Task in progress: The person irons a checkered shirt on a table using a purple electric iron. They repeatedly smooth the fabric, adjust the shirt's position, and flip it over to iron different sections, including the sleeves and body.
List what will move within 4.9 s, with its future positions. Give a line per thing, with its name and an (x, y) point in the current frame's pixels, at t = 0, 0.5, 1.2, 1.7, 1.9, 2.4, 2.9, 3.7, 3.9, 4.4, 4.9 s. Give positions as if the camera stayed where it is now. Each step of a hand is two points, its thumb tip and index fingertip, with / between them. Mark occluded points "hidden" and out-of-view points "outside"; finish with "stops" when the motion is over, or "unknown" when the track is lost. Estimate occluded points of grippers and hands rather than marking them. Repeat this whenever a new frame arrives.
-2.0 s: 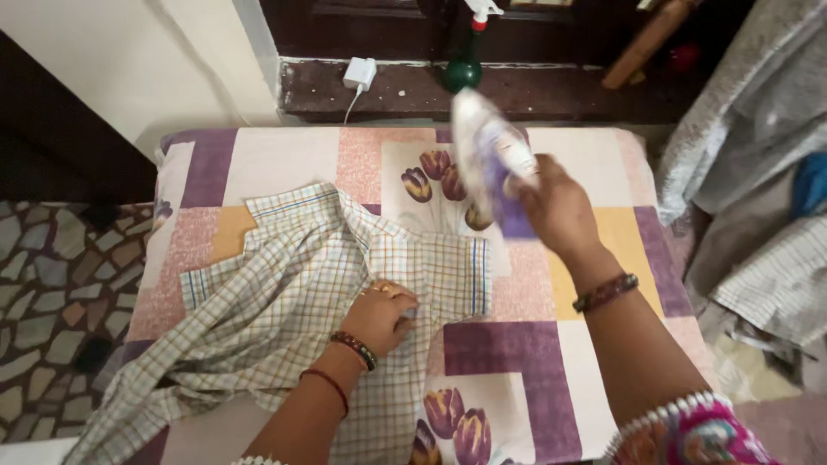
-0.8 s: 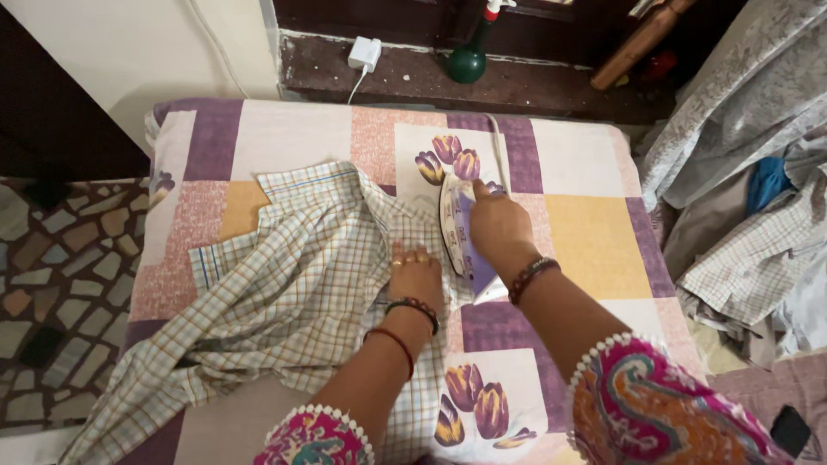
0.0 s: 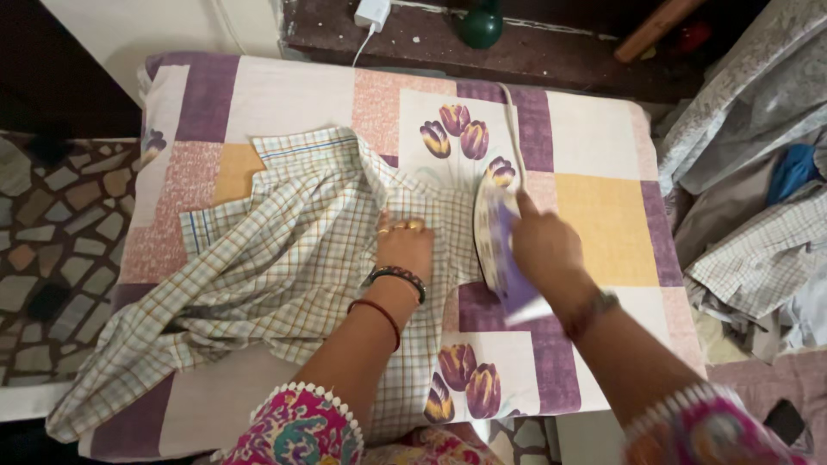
purple and white electric iron: (509, 248) (511, 221) (482, 257) (524, 219) (586, 158) (629, 140) (652, 143) stops
checkered shirt: (297, 265) (297, 265) (297, 265) (297, 265) (297, 265) (297, 265) (331, 269) (401, 96) (384, 163) (383, 214) (391, 147)
left hand: (425, 239)/(428, 238) (418, 237)/(420, 235) (411, 280)/(396, 219) (457, 243)/(458, 224) (458, 252)/(463, 219) (479, 293)/(480, 238) (510, 195)/(507, 181) (183, 13)/outside (186, 130)/(184, 111) (391, 361)/(407, 316) (356, 108)/(348, 91)
right hand: (519, 232)/(517, 221) (522, 188)/(530, 164) (482, 230)/(482, 199) (528, 195)/(532, 165) (589, 136)/(610, 105) (608, 175)/(619, 157) (473, 234)/(485, 210) (629, 165)/(645, 115) (492, 276)/(488, 241) (497, 261)/(515, 251) (494, 199)/(495, 185)

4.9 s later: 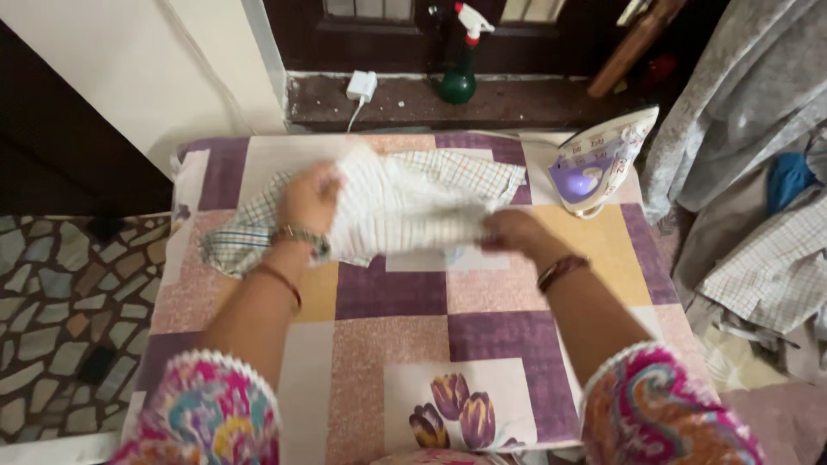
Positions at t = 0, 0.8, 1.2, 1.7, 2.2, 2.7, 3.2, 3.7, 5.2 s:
purple and white electric iron: (597, 164) (597, 164) (597, 164) (597, 164) (597, 164) (597, 164) (534, 251) (478, 315) (464, 377)
checkered shirt: (381, 207) (395, 259) (394, 258) (386, 257) stops
left hand: (341, 176)/(335, 164) (360, 331)/(351, 315) (445, 317)/(456, 314) (463, 333)/(465, 293) (474, 305)/(478, 283) (451, 350)/(452, 302) (437, 350)/(445, 337) (431, 357)/(435, 353) (320, 351)/(320, 349)
right hand: (481, 244)/(482, 232) (507, 337)/(518, 339) (521, 286)/(522, 285) (499, 295)/(499, 281) (483, 287)/(474, 275) (576, 224)/(619, 219) (551, 248)/(573, 231) (477, 290)/(508, 286) (481, 353)/(504, 322)

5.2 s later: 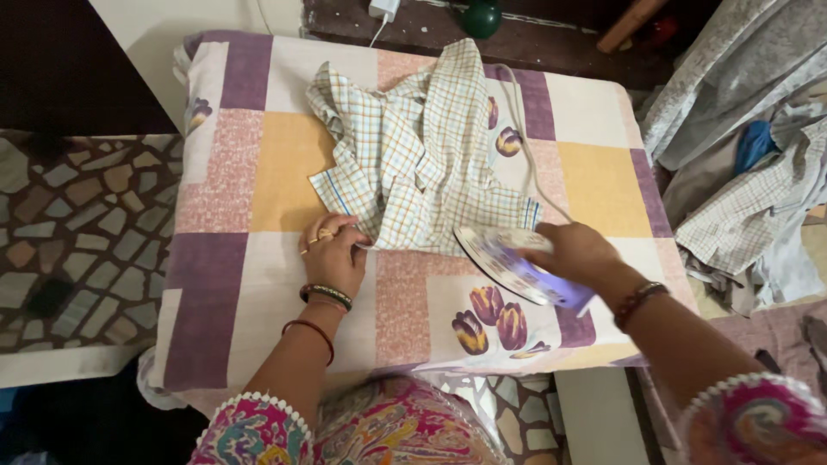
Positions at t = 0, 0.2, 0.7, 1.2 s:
purple and white electric iron: (519, 266) (496, 259) (532, 255) (561, 244)
checkered shirt: (413, 161) (413, 160) (411, 158) (489, 147)
left hand: (361, 247)/(363, 244) (355, 244)/(361, 244) (350, 238)/(357, 241) (405, 177)/(409, 174)
right hand: (520, 255)/(538, 231) (501, 261)/(510, 235) (542, 250)/(549, 232) (568, 236)/(583, 231)

